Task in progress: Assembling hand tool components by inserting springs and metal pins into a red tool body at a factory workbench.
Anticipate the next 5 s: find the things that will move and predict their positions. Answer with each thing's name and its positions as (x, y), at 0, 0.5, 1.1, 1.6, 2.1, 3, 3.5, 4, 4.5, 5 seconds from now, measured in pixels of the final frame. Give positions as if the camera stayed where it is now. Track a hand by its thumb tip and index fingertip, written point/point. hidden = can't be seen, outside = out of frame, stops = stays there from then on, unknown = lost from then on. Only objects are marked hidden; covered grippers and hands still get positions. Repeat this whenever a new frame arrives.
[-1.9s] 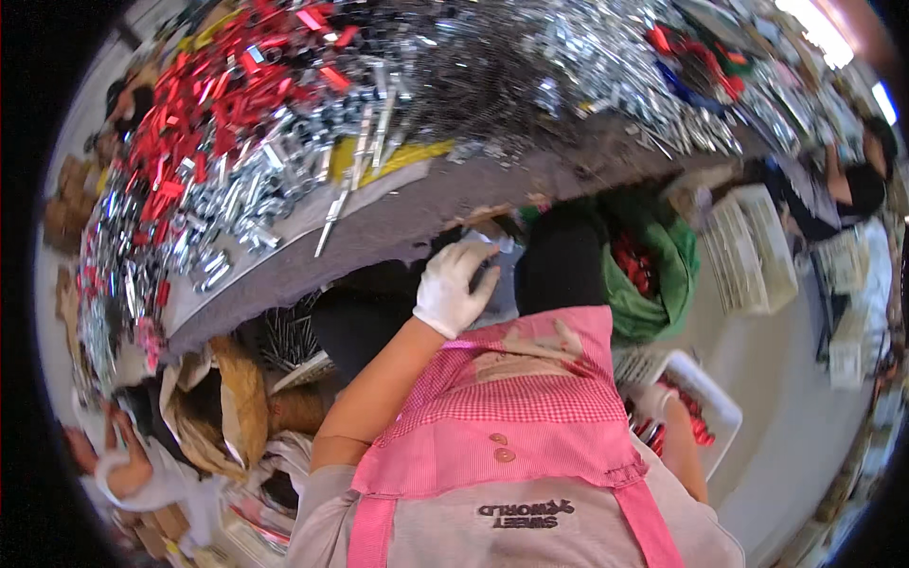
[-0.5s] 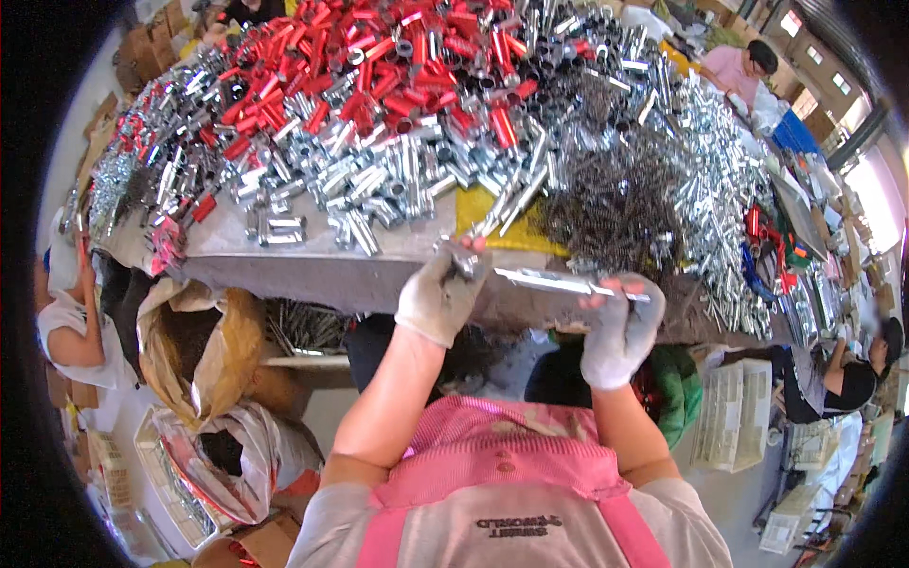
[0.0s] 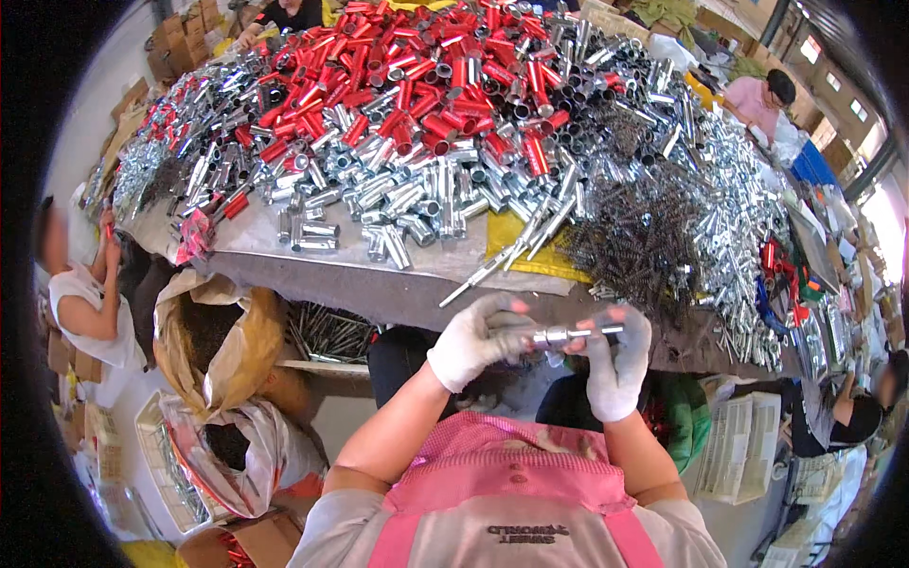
slotted steel rod: (565, 335) (476, 313) (502, 312) (501, 313) (504, 309) (531, 291) (521, 281) (527, 349) (522, 389) hidden
short silver sleeve: (548, 339) (495, 344) (491, 353) (491, 353) (487, 349) hidden hidden hidden hidden hidden
steel barrel tube: hidden hidden hidden hidden hidden hidden (672, 118) (578, 315) (546, 378) (528, 362)
left hand: (520, 339)/(527, 310) (469, 302)/(491, 293) (491, 310)/(508, 303) (495, 312)/(504, 302) (496, 311)/(505, 293) (524, 304)/(521, 299) (518, 294)/(516, 283) (530, 336)/(535, 335) (544, 357)/(556, 359) (513, 354)/(529, 361)
right hand: (600, 334)/(608, 312) (574, 259)/(563, 243) (589, 182)/(591, 168) (601, 143)/(606, 136) (572, 190)/(580, 190) (611, 193)/(605, 188) (671, 138)/(665, 131) (566, 330)/(563, 307) (578, 327)/(560, 341) (605, 305)/(601, 296)

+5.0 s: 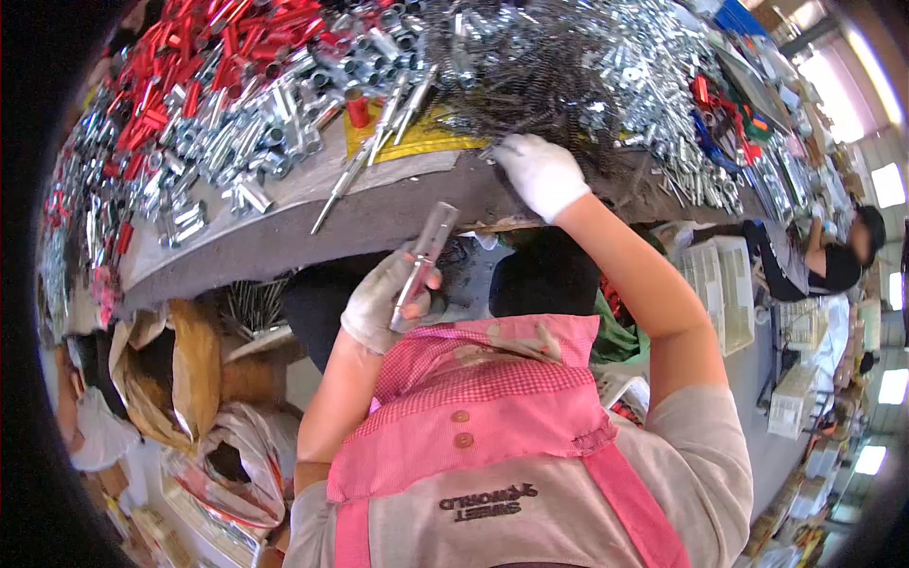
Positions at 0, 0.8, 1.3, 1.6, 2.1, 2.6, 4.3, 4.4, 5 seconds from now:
steel barrel tube: (425, 261) (437, 253) (424, 245) (365, 260) (373, 244) (427, 256) hidden hidden hidden
red metal sleeve: (357, 108) (357, 108) (357, 108) (357, 108) (413, 165) (509, 191) (526, 274) (531, 275) (472, 288)
small steel pin: hidden (467, 222) (435, 253) hidden hidden hidden hidden hidden hidden
dark coil spring: hidden hidden hidden hidden hidden (481, 222) (579, 259) (583, 266) (481, 259)
left hand: (401, 258)/(428, 259) (417, 248)/(437, 241) (417, 266)/(418, 235) (359, 254)/(361, 228) (371, 266)/(371, 249) (439, 284)/(428, 259) (530, 305)/(531, 244) (534, 307)/(535, 248) (494, 310)/(482, 297)
right hand: (501, 168)/(495, 159) (481, 221)/(476, 213) (441, 253)/(441, 240) (367, 132)/(374, 116) (426, 171)/(422, 118) (499, 208)/(501, 167) (569, 267)/(562, 253) (573, 276)/(566, 261) (574, 292)/(577, 286)

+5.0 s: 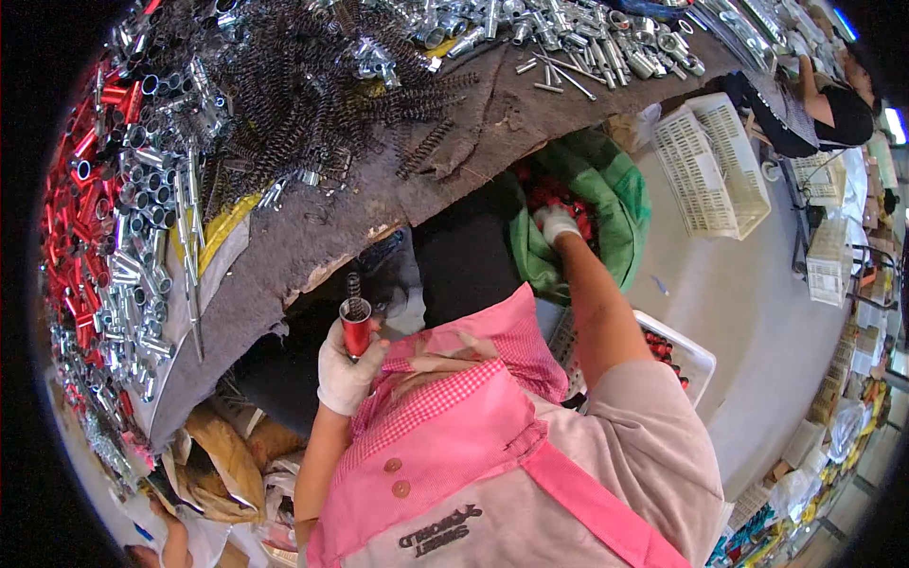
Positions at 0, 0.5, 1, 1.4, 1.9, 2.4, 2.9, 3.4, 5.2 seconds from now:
steel barrel tube: hidden hidden hidden hidden (276, 409) (170, 424) (172, 396) (185, 347) (227, 319)
red metal sleeve: (357, 327) (334, 338) (372, 386) (396, 409) (348, 374) (236, 412) (240, 387) (253, 348) (265, 375)
dark coil spring: (354, 291) (328, 298) (389, 377) hidden hidden hidden hidden hidden hidden
red pistol-grip handle: hidden (569, 224) (432, 342) (404, 374) (408, 371) (327, 417) (312, 392) (320, 370) hidden
left hand: (387, 344)/(374, 329) (362, 355)/(350, 341) (382, 413)/(370, 380) (414, 428)/(423, 397) (320, 388)/(315, 375) (140, 425)/(127, 404) (140, 390)/(142, 367) (175, 325)/(190, 319) (227, 342)/(237, 308)
right hand: (539, 225)/(543, 215) (566, 232)/(584, 219) (458, 369)/(442, 341) (424, 392)/(405, 381) (376, 367)/(390, 390) (295, 422)/(293, 397) (300, 412)/(281, 373) (300, 395)/(285, 346) outside

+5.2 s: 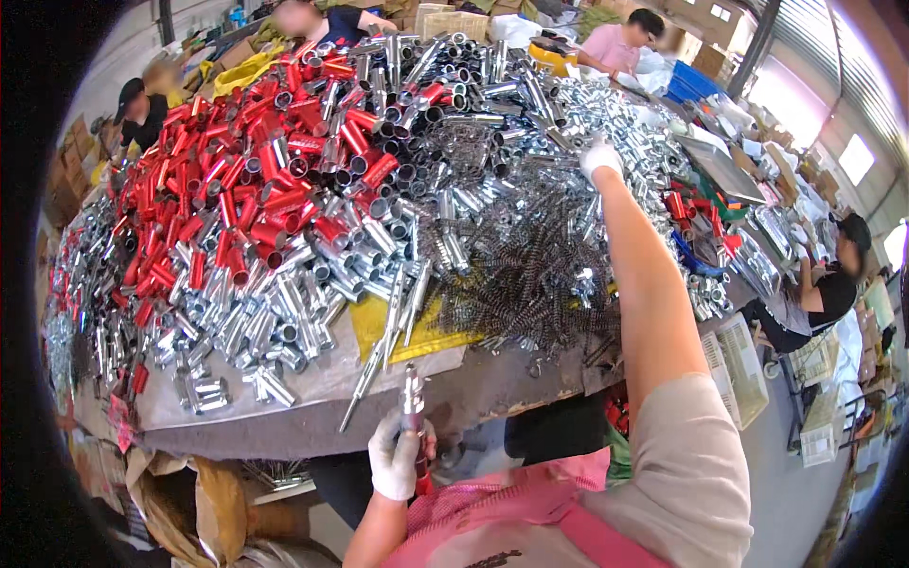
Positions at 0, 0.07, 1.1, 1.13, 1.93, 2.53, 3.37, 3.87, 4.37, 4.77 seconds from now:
steel barrel tube: (412, 412) (408, 413) (445, 430) (447, 434) (478, 496) (486, 492) (382, 491) (444, 470) hidden hidden
red metal sleeve: (422, 469) (420, 465) hidden hidden hidden hidden (449, 517) (479, 476) (474, 484) hidden
red pistol-grip handle: hidden hidden (374, 502) (372, 506) (366, 540) (375, 542) (503, 521) (522, 487) (483, 495) (450, 462)
knurled steel cap: hidden hidden (498, 355) (493, 374) (514, 473) (516, 480) (317, 464) hidden hidden hidden
left hand: (411, 429)/(419, 408) (409, 431)/(416, 410) (442, 455)/(447, 430) (445, 459)/(450, 434) (484, 508)/(479, 481) (482, 511)/(482, 489) (336, 489)/(334, 449) (417, 441)/(424, 446) (465, 467)/(470, 471) (453, 436)/(457, 436)
right hand: (581, 145)/(587, 132) (588, 147)/(591, 135) (513, 361)/(486, 337) (513, 378)/(485, 362) (529, 483)/(475, 443) (530, 464)/(490, 421) (500, 545)/(467, 493) (524, 505)/(517, 475) (497, 498)/(492, 483) (461, 471)/(461, 456)

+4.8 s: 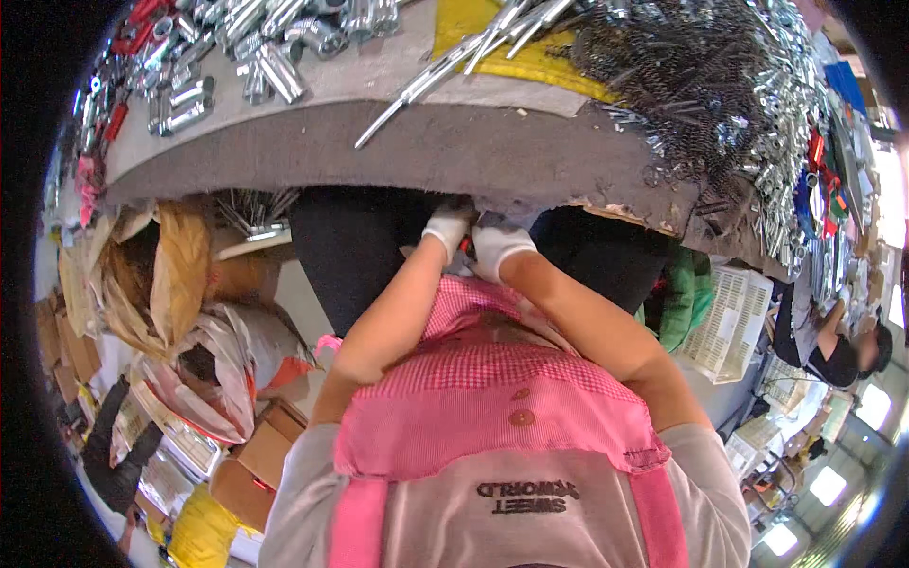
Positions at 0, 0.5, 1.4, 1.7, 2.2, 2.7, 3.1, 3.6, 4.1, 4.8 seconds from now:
steel barrel tube: hidden hidden hidden (569, 243) (580, 441) hidden hidden hidden hidden hidden
red metal sleeve: hidden hidden hidden (608, 295) (556, 463) hidden hidden hidden hidden hidden
red pistol-grip handle: (467, 247) (484, 250) (522, 257) (626, 335) (533, 483) hidden hidden hidden hidden hidden
knurled steel cap: hidden hidden hidden (551, 218) (597, 425) hidden hidden hidden hidden hidden
slotted steel rod: (420, 85) (420, 85) (420, 85) (420, 85) (420, 85) (420, 85) (454, 54) (490, 25) (706, 68) (551, 247)
short silver sleeve: hidden hidden hidden hidden hidden hidden hidden hidden outside (571, 262)
left hand: (480, 218)/(481, 220) (487, 229)/(480, 226) (490, 260)/(493, 229) (600, 276)/(602, 273) (629, 335)/(655, 328) (588, 298)/(599, 279) (424, 107)/(431, 73) (435, 4)/outside outside (498, 191)/(533, 185)
right hand: (476, 263)/(482, 245) (488, 269)/(495, 261) (516, 289)/(525, 260) (627, 346)/(623, 336) (533, 480)/(528, 480) (524, 442)/(529, 436) (629, 214)/(623, 193) (512, 51)/(501, 44) (716, 98)/(721, 84) (639, 284)/(644, 266)

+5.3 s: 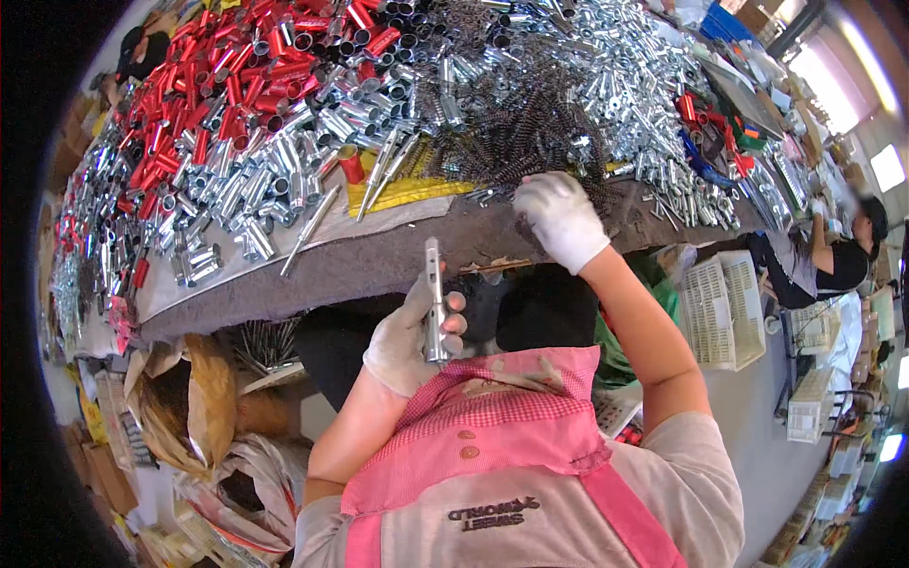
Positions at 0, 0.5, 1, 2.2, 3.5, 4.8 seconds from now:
slotted steel rod: (433, 298) (442, 294) (409, 263) (434, 248) (432, 329) hidden
short silver sleeve: (436, 342) (422, 343) (415, 312) (418, 299) (418, 354) hidden
steel barrel tube: hidden hidden hidden (539, 99) (450, 295) (395, 290)
left hand: (420, 285)/(442, 269) (427, 286)/(441, 264) (417, 285)/(411, 253) (411, 255)/(423, 255) (427, 300)/(449, 294) (398, 311)/(390, 286)
right hand: (535, 215)/(524, 202) (498, 192)/(486, 183) (584, 43)/(582, 37) (542, 84)/(522, 84) (451, 238)/(440, 260) (419, 302)/(408, 294)

